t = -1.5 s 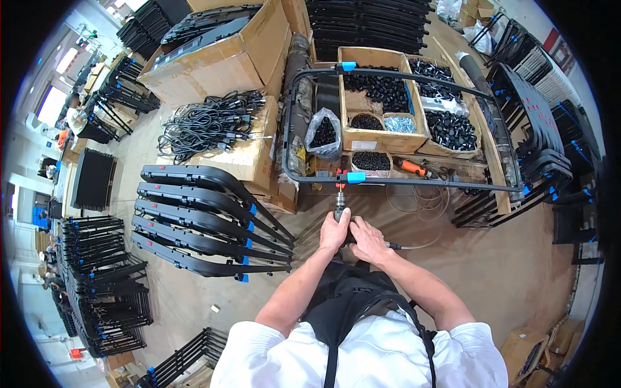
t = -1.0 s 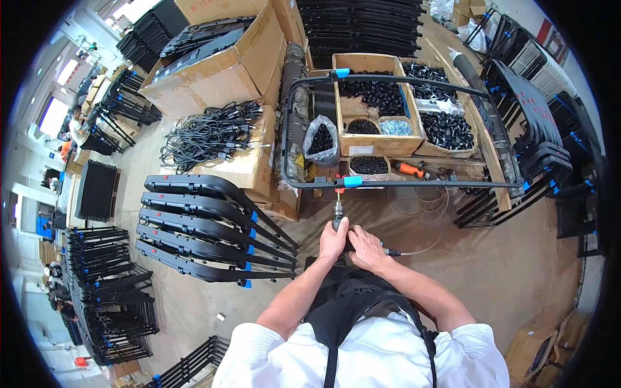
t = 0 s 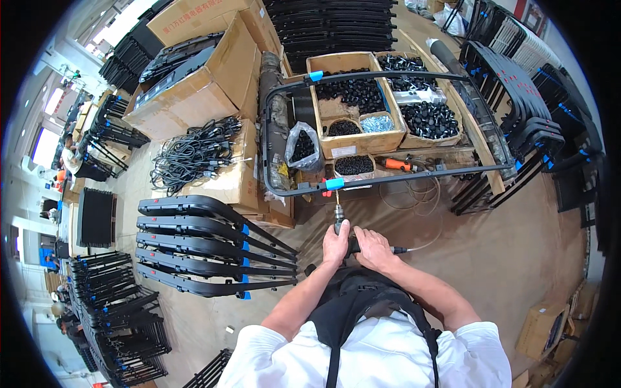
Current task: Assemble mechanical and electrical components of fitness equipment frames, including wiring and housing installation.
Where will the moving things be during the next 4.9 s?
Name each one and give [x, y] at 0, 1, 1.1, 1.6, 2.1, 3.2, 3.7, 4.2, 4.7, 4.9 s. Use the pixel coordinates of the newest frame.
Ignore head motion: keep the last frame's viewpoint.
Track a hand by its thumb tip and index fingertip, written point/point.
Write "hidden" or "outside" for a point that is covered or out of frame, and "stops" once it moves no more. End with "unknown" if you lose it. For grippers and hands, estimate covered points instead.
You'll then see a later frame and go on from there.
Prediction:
pneumatic drill with air hose: [343, 231] [342, 225] [343, 226] [343, 231] [441, 197] [455, 168] stops
black threaded foot knob: hidden hidden hidden hidden hidden [430, 136] [496, 152] [512, 170] [509, 174] [508, 175]
left hand: [346, 222]/[343, 231] [348, 216]/[341, 223] [348, 217]/[342, 224] [348, 228]/[345, 235] [419, 168]/[418, 166] [461, 77]/[458, 76] [463, 77]/[462, 74] stops
right hand: [359, 254]/[359, 229] [358, 247]/[354, 228] [359, 249]/[354, 232] [361, 256]/[356, 245] [440, 217]/[447, 200] [431, 141]/[431, 141] [496, 154]/[494, 147] [511, 174]/[513, 167] [508, 177]/[508, 170] [507, 176]/[509, 173]

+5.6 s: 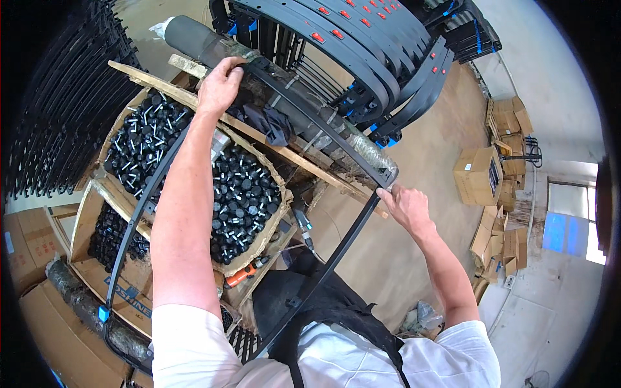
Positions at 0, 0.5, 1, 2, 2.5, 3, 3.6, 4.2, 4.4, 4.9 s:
black threaded foot knob: [242, 67] [242, 67] [247, 60] hidden hidden [250, 64] [247, 54] [244, 54] [240, 72] [253, 70]
black threaded foot knob: [385, 195] [386, 196] [389, 194] [384, 193] [384, 193] [382, 191] [382, 191] [381, 194] [372, 202] [372, 202]
left hand: [242, 67]/[241, 60] [244, 68]/[240, 62] [243, 67]/[243, 54] [187, 69]/[168, 54] [238, 62]/[214, 61] [261, 74]/[258, 56] [254, 61]/[250, 56] [252, 68]/[253, 62] [158, 132]/[159, 119] [161, 190]/[158, 166]
right hand: [384, 197]/[396, 191] [388, 206]/[400, 197] [401, 207]/[402, 204] [381, 199]/[392, 197] [385, 199]/[393, 189] [385, 195]/[393, 188] [382, 196]/[392, 187] [386, 192]/[397, 185] [303, 131]/[309, 126] [244, 61]/[268, 60]

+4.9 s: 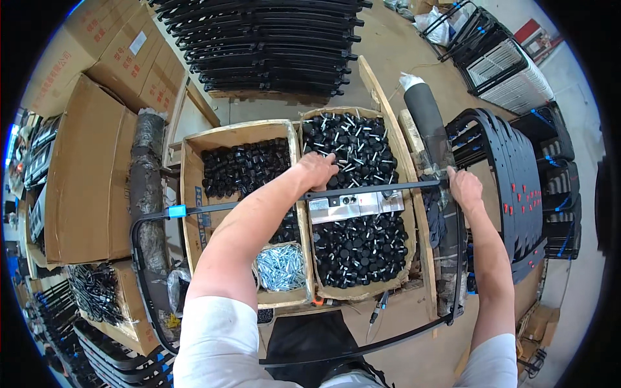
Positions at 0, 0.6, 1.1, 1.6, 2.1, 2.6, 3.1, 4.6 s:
black threaded foot knob: hidden [338, 158] [327, 176] [323, 188] [313, 182] [311, 170] [309, 171] [319, 172]
black threaded foot knob: hidden hidden [316, 172] [282, 270] [282, 333] [288, 359] [319, 362] [338, 355]
left hand: [321, 188]/[333, 170] [335, 168]/[340, 156] [320, 161]/[323, 157] [280, 269]/[292, 263] [284, 335]/[288, 321] [293, 365]/[289, 351] [322, 368]/[320, 355] [344, 364]/[345, 356]
right hand: [450, 170]/[459, 182] [452, 173]/[463, 180] [328, 179]/[331, 170] [324, 197]/[318, 183] [310, 192]/[315, 179] [311, 180]/[315, 169] [305, 177]/[325, 181] [304, 176]/[330, 172]

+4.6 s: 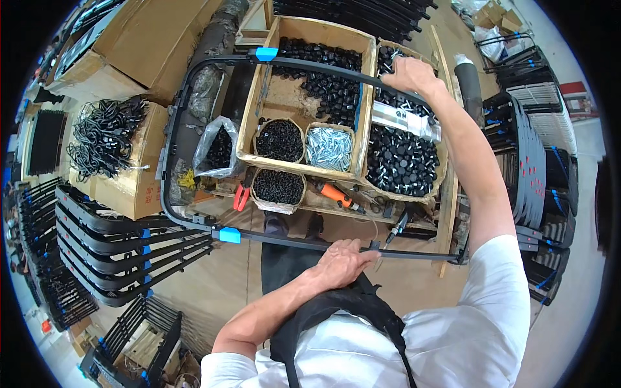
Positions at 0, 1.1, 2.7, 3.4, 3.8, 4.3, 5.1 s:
black threaded foot knob: [364, 251] [362, 256] [366, 256] [356, 264] [357, 256] [375, 252] [368, 256]
black bundled power cord: hidden hidden hidden [97, 157] [87, 155] hidden [253, 208]
left hand: [368, 263]/[371, 254] [361, 263]/[370, 252] [363, 259]/[371, 250] [92, 153]/[92, 153] [87, 145]/[93, 146] unknown
right hand: [383, 69]/[399, 79] [407, 81]/[407, 81] [385, 83]/[386, 74] [360, 255]/[366, 243] [373, 253]/[386, 251] [386, 251]/[389, 245] [377, 248]/[379, 249]

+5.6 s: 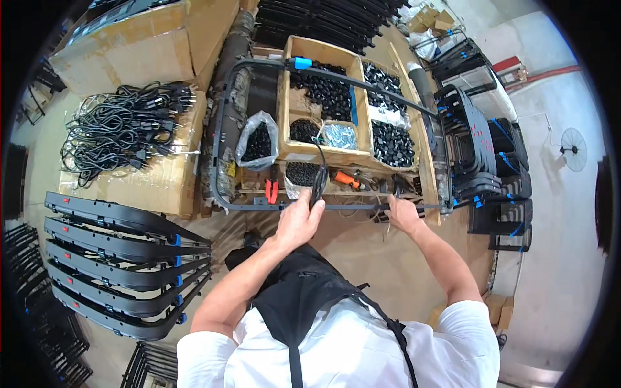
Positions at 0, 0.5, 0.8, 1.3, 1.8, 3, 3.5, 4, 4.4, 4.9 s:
black bundled power cord: [318, 184] [332, 233] [333, 219] [349, 247] [338, 268] [263, 245] [259, 246] [257, 249] [257, 248] [251, 236]
left hand: [317, 204]/[307, 199] [316, 252]/[315, 236] [278, 172]/[297, 154] [322, 241]/[312, 263] [313, 256]/[320, 255] [249, 220]/[255, 223] [247, 224]/[252, 228] [244, 224]/[251, 227] [244, 223]/[250, 226] [232, 250]/[228, 245]
right hand: [383, 211]/[389, 200] [327, 166]/[317, 168] [340, 226]/[332, 215] [365, 254]/[356, 245] [354, 268]/[343, 263] [274, 253]/[268, 246] [269, 256]/[264, 250] [266, 257]/[259, 249] [264, 258]/[259, 251] [259, 245]/[252, 243]

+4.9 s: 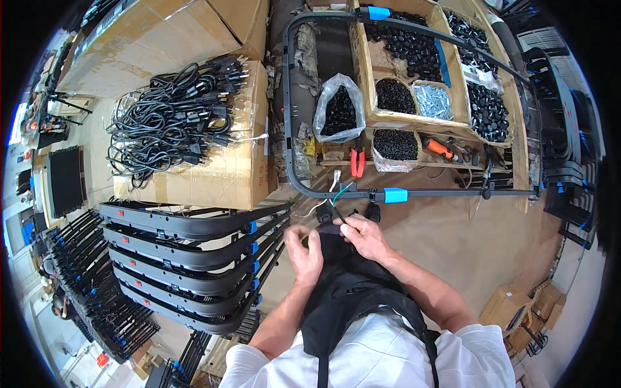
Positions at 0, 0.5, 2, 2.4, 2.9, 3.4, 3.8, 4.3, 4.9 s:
black bundled power cord: [337, 214] [336, 217] [327, 181] [336, 195] [337, 192] [337, 193] [339, 204] [330, 205] [328, 208]
small black cord clip: hidden hidden hidden hidden [344, 112] [364, 152] [345, 198] [335, 200] [329, 203]
left hand: [315, 232]/[311, 224] [327, 231]/[335, 238] [333, 203]/[337, 203] [336, 201]/[340, 202] [337, 199]/[343, 200] [336, 198]/[342, 199] [335, 196]/[338, 195] [332, 208]/[333, 210] [328, 214]/[330, 206]
right hand: [345, 227]/[338, 222] [360, 201]/[367, 203] [314, 143]/[311, 135] [353, 112]/[349, 111] [351, 118]/[351, 114] [371, 158]/[370, 154] [349, 197]/[345, 198] [341, 207]/[338, 200] [336, 207]/[332, 201]

